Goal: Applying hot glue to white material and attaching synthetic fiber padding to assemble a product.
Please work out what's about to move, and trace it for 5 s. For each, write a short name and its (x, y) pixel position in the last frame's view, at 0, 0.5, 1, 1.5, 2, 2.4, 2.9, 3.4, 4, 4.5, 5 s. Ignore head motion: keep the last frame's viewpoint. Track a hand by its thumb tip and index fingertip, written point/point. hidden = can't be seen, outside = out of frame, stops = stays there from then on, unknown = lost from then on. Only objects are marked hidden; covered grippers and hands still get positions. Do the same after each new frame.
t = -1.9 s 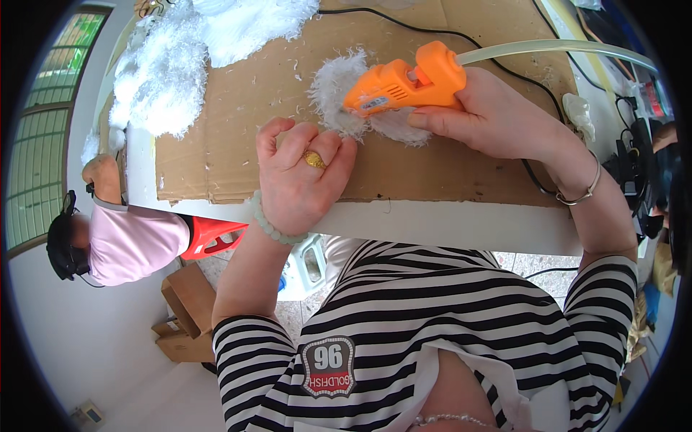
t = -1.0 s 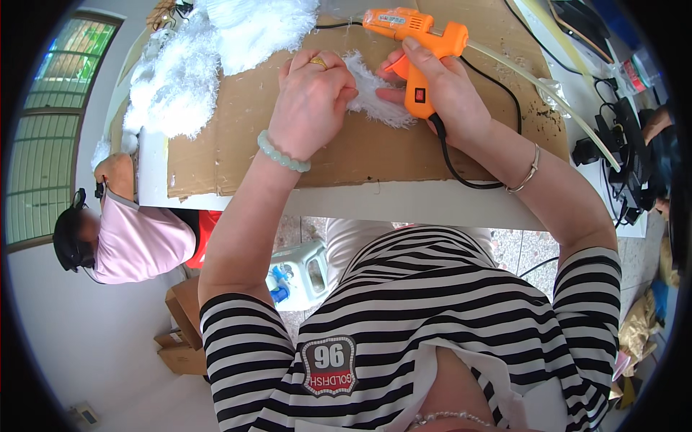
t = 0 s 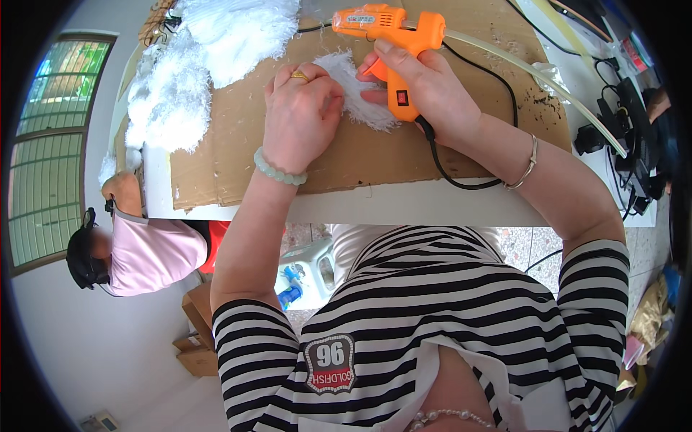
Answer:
orange hot glue gun: (398, 43) (399, 45) (395, 44) (394, 44) (393, 45) (388, 48) (389, 48) (386, 46) (417, 13) (505, 79) (489, 109)
left hand: (331, 100)/(333, 99) (314, 130)/(308, 121) (357, 147)/(353, 121) (359, 142)/(354, 113) (318, 144)/(304, 122) (347, 143)/(329, 109) (353, 149)/(346, 111) (321, 111)/(310, 95) (298, 86)/(291, 81) (357, 123)/(355, 108) (368, 122)/(367, 109)
right hand: (383, 41)/(366, 59) (384, 41)/(367, 59) (380, 45)/(364, 60) (378, 46)/(362, 64) (377, 47)/(364, 65) (374, 50)/(361, 72) (373, 52)/(362, 73) (370, 53)/(360, 74) (403, 12)/(375, 32) (502, 108)/(486, 101) (487, 144)/(485, 127)

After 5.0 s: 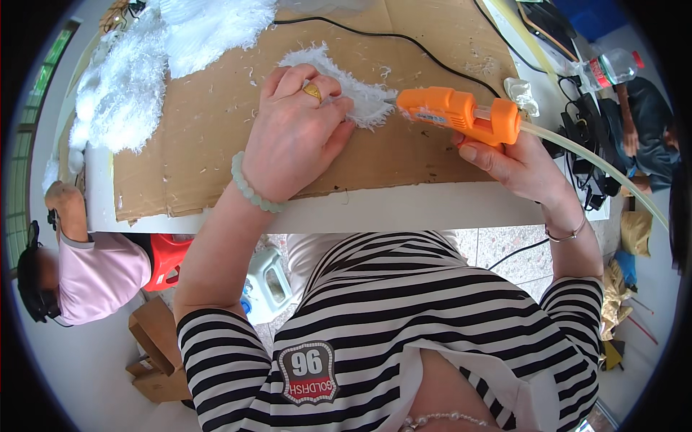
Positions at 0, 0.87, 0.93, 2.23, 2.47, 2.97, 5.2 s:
orange hot glue gun: (467, 117) (461, 117) (459, 116) (408, 98) (412, 96) (419, 95) (460, 41)
white fluffy wing-shaped piece: (341, 87) (337, 85) (336, 85) (327, 81) (326, 83) hidden (340, 83)
left hand: (341, 123)/(344, 110) (342, 125)/(346, 109) (342, 124)/(347, 108) (335, 125)/(331, 92) (333, 124)/(330, 90) unknown
right hand: (464, 150)/(460, 134) (459, 149)/(457, 127) (457, 150)/(455, 127) (412, 133)/(420, 116) (415, 131)/(425, 116) (424, 128)/(426, 109) (452, 32)/(429, 56)

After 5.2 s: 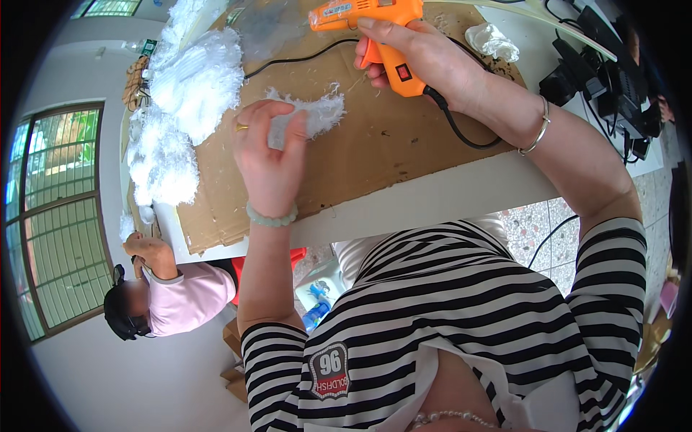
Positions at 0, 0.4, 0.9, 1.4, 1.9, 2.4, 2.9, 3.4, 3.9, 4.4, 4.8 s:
white fluffy wing-shaped piece: (303, 116) (293, 116) (289, 116) (287, 116) (285, 120) (287, 121) (281, 127) (277, 119) stops
left hand: (301, 119)/(288, 109) (315, 119)/(309, 109) (292, 118)/(292, 97) (306, 113)/(304, 109) (295, 130)/(294, 119) (318, 132)/(303, 114) (276, 126)/(271, 112) (308, 151)/(296, 133) (298, 159)/(280, 141) (276, 146)/(267, 136) (225, 120)/(231, 110)
right hand: (362, 22)/(361, 55) (363, 21)/(360, 55) (363, 20)/(362, 55) (370, 13)/(366, 51) (367, 14)/(366, 53) (369, 13)/(367, 51) (370, 19)/(366, 51) (377, 17)/(371, 48) (375, 16)/(370, 47) (377, 14)/(371, 46) (381, 17)/(373, 43)

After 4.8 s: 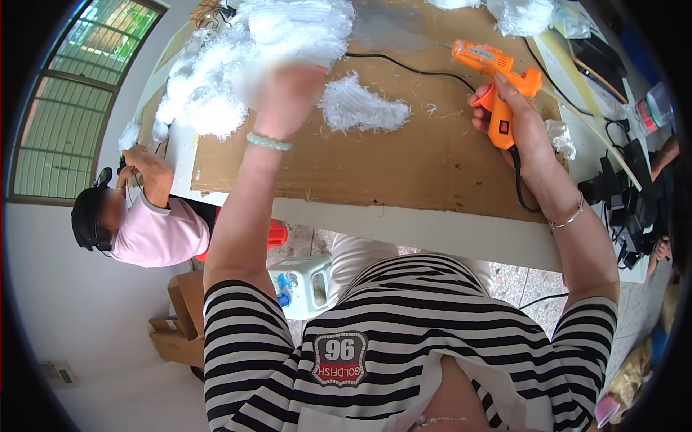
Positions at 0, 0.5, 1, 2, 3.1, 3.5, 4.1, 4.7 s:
orange hot glue gun: (500, 81) (500, 80) (500, 79) (499, 82) (441, 105) (421, 105) (407, 96) (424, 101)
white fluffy wing-shaped piece: (362, 108) (362, 108) (362, 108) (367, 110) (375, 110) (378, 111) (379, 109) (386, 109)
left hand: (311, 79)/(320, 73) (310, 80)/(326, 68) (327, 77)/(347, 68) (333, 98)/(353, 94) (357, 82)/(358, 79) (363, 82)/(363, 78) stops
right hand: (498, 76)/(480, 91) (498, 75)/(480, 90) (497, 75)/(480, 92) (494, 75)/(475, 94) (434, 123)/(434, 122) (413, 133)/(427, 120) (403, 122)/(418, 105) (424, 127)/(436, 108)

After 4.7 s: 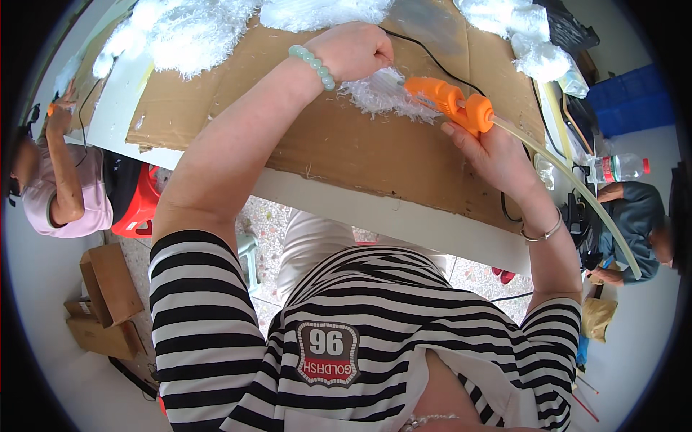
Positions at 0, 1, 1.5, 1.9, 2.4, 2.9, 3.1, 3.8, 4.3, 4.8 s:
orange hot glue gun: (454, 105) (529, 116) (557, 128) (597, 143) (581, 144) (571, 138) (573, 139) (561, 138) (463, 103) (232, 78)
white fluffy wing-shaped piece: (386, 94) (387, 98) (381, 96) (366, 89) (365, 90) (340, 49) outside hidden hidden hidden
left hand: (382, 60)/(382, 58) (364, 75)/(393, 74) (359, 82)/(391, 88) (317, 38)/(318, 37) (346, 69)/(333, 61) (310, 17)/(314, 6) outside (234, 35)/(238, 37) (467, 190)/(469, 156) (277, 116)/(283, 95)
right hand: (449, 129)/(459, 114) (540, 116)/(509, 132) (565, 129)/(541, 135) (601, 151)/(584, 146) (587, 145)/(568, 141) (578, 142)/(559, 143) (579, 145)/(561, 145) (569, 145)/(541, 140) (461, 147)/(430, 106) (504, 362)/(509, 329)

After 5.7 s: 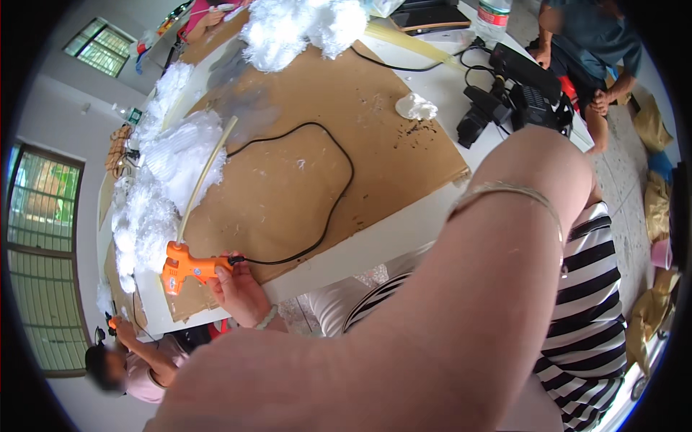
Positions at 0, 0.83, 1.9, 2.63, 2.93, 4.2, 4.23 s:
orange hot glue gun: hidden (197, 253) (193, 258) (225, 188) (261, 104) (303, 71) (305, 72)

